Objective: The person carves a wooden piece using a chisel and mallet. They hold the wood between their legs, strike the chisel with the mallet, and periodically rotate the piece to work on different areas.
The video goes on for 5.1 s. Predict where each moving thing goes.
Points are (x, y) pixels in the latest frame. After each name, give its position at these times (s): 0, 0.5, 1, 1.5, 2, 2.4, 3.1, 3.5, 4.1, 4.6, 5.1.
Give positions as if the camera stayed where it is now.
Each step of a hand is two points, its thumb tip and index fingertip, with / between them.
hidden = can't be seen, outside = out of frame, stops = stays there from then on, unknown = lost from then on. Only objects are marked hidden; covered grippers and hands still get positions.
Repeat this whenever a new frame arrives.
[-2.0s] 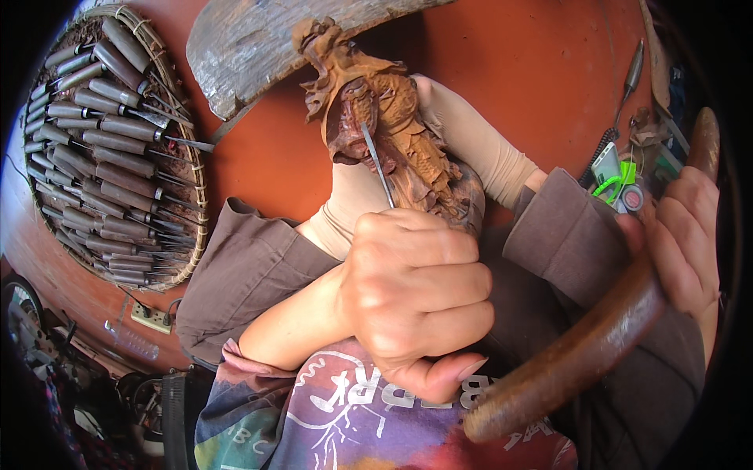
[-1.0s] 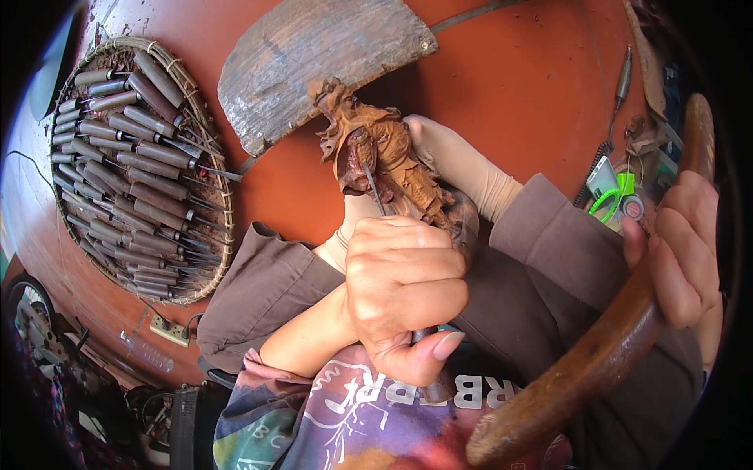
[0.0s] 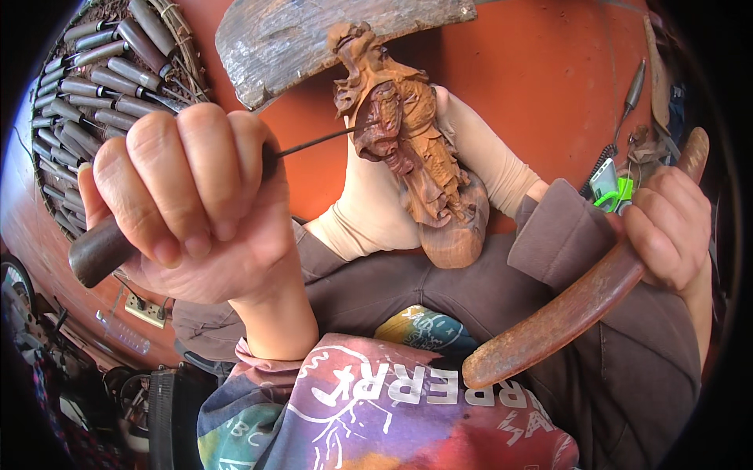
narrow chisel with dark handle: (286, 153) (296, 134) (327, 148) (151, 172) (283, 134) (308, 134) (339, 144) (130, 169) (356, 176) (418, 185) (416, 181)
long wooden mallet: (612, 280) (611, 274) hidden hidden hidden hidden hidden hidden (617, 73) (637, 274) (637, 282)
left hand: (106, 183)/(155, 264) (99, 151)/(154, 254) (86, 132)/(182, 242) (101, 90)/(184, 215) (62, 161)/(129, 255) (83, 129)/(156, 248) (81, 142)/(184, 238) (88, 83)/(186, 214) (289, 365)/(320, 225) (547, 303)/(499, 288) (547, 300)/(493, 280)
right hand: (628, 243)/(629, 207) (618, 221)/(634, 202) (487, 124)/(481, 94) (391, 105)/(379, 80) (393, 114)/(382, 88) (392, 117)/(380, 91) (379, 106)/(369, 79) (387, 110)/(376, 82) (632, 209)/(639, 165) (648, 271)/(643, 218) (631, 254)/(646, 219)

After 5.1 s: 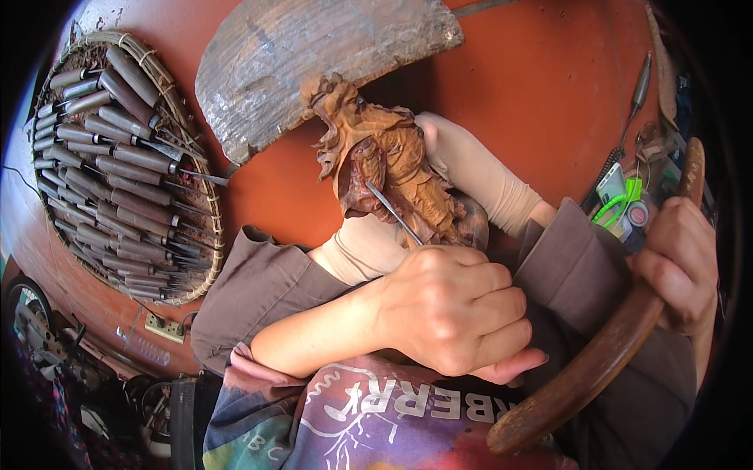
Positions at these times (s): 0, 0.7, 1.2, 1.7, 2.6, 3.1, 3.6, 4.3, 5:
narrow chisel with dark handle: (408, 230) (400, 215) (437, 235) (397, 241) (395, 240) (384, 231) (346, 269) (414, 169) (597, 123)
long wooden mallet: (629, 323) (641, 326) (645, 340) (629, 335) (628, 333) (636, 356) (641, 332) (677, 243) (687, 125)
left hand: (533, 345)/(481, 327) (527, 327)/(485, 321) (550, 385)/(505, 365) (456, 405)/(446, 354) (452, 403)/(447, 348) (452, 403)/(434, 340) (508, 417)/(455, 338) (575, 239)/(585, 188) (587, 167)/(601, 108)
right hand: (628, 292)/(646, 260) (637, 255)/(661, 243) (643, 242)/(668, 242) (621, 256)/(648, 255) (618, 250)/(648, 255) (639, 246)/(674, 276) (620, 241)/(660, 241) (603, 217)/(614, 185) (622, 186)/(633, 149)

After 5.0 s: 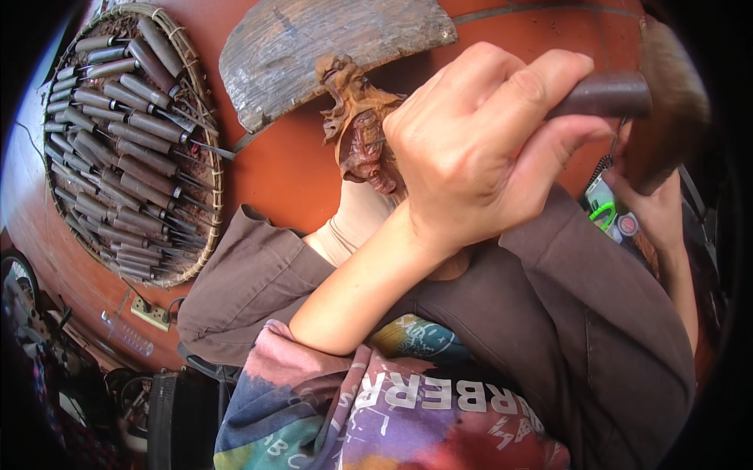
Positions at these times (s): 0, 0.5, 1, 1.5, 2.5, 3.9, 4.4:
narrow chisel with dark handle: (571, 99) (408, 236) (406, 292) (400, 362) (389, 204) (379, 186) (381, 184)
long wooden mallet: (668, 117) (624, 283) (571, 302) (578, 288) (583, 287) (606, 352) (607, 381)
left hand: (566, 141)/(570, 82) (531, 362)/(533, 296) outside/(363, 445) outside (439, 372)/(410, 321) (383, 352)/(383, 307) (426, 339)/(400, 305)
right hand: (608, 179)/(617, 144) (597, 228)/(624, 206) (583, 259)/(588, 247) (593, 261)/(601, 238) (593, 261)/(596, 230) (606, 266)/(643, 270) (639, 250)/(643, 313)

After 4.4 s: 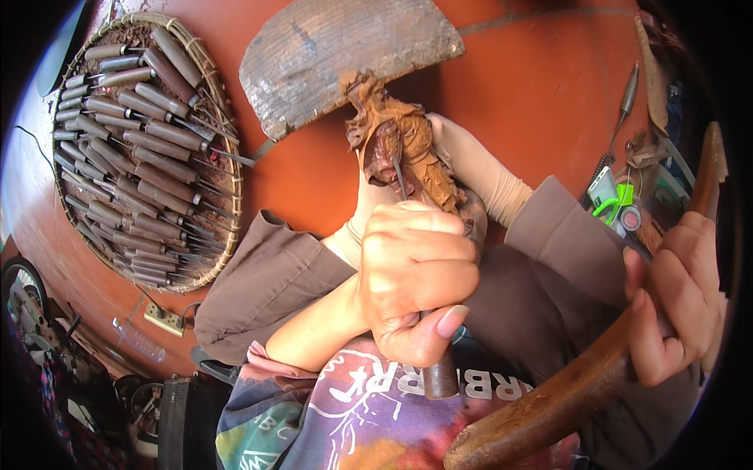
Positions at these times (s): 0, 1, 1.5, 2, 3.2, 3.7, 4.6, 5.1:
narrow chisel with dark handle: (402, 188) (404, 187) (449, 400) (411, 210) (408, 200) (404, 200) (410, 184) (423, 187)
long wooden mallet: (612, 358) (604, 334) (615, 322) (597, 318) (591, 309) (591, 308) (622, 319) (622, 288)
left hand: (448, 324)/(421, 297) (456, 319)/(433, 288) (456, 380)/(419, 318) (505, 340)/(460, 304) (485, 309)/(447, 284) (477, 317)/(440, 290) (498, 312)/(453, 286) (531, 334)/(479, 295)
right hand: (635, 239)/(638, 293) (633, 228)/(642, 269) (635, 215)/(647, 240) (606, 241)/(612, 253) (609, 254)/(607, 236) (615, 254)/(610, 238) (633, 209)/(656, 237) (608, 211)/(633, 200)

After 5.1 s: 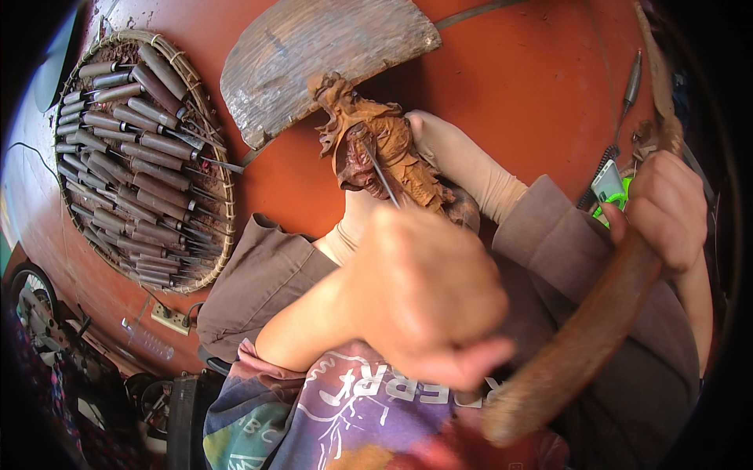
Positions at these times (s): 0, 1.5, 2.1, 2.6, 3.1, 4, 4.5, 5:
narrow chisel with dark handle: (389, 193) (383, 145) (618, 238) (363, 226) (246, 223) (298, 188) (197, 208) (235, 205)
long wooden mallet: (618, 294) (649, 104) (679, 153) (608, 284) (567, 265) (571, 263) outside outside
left hand: (505, 347)/(453, 304) (561, 138)/(546, 90) (588, 253)/(595, 193) (410, 424)/(422, 343) (72, 272)/(88, 292) (138, 224)/(204, 286) (124, 178)/(227, 225) (152, 154)/(264, 205)
right hand: (604, 207)/(630, 196) (599, 194)/(608, 150) (606, 197)/(622, 162) (607, 232)/(614, 211) (590, 229)/(591, 206) (591, 237)/(599, 202) (622, 153)/(621, 89) unknown

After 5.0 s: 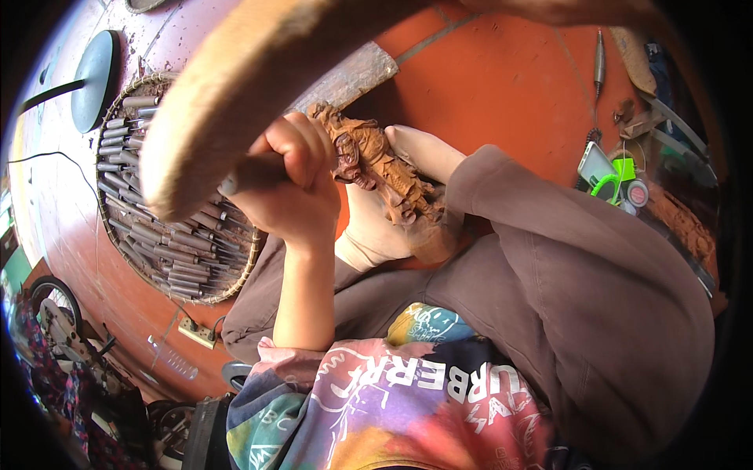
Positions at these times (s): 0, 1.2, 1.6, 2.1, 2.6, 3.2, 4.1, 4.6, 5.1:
narrow chisel with dark handle: (261, 172) (370, 195) (366, 189) (355, 178) (351, 173) (366, 199) (364, 177) (495, 219) (427, 210)
long wooden mallet: (306, 35) (577, 248) (567, 244) (567, 261) (568, 255) (561, 254) (575, 246) (553, 104) (569, 236)
left hand: (215, 137)/(279, 176) (412, 304)/(397, 276) (394, 296)/(392, 269) (347, 292)/(387, 264) (371, 274)/(392, 257) (446, 290)/(409, 271) (444, 253)/(414, 245) (523, 362)/(497, 327) (460, 327)/(445, 281)
right hand: outside (581, 227)/(570, 183) (571, 226)/(559, 180) (571, 219)/(564, 186) (563, 160)/(571, 164) (554, 184)/(557, 173) (559, 185)/(561, 177) (537, 189)/(532, 187) (574, 212)/(562, 179)

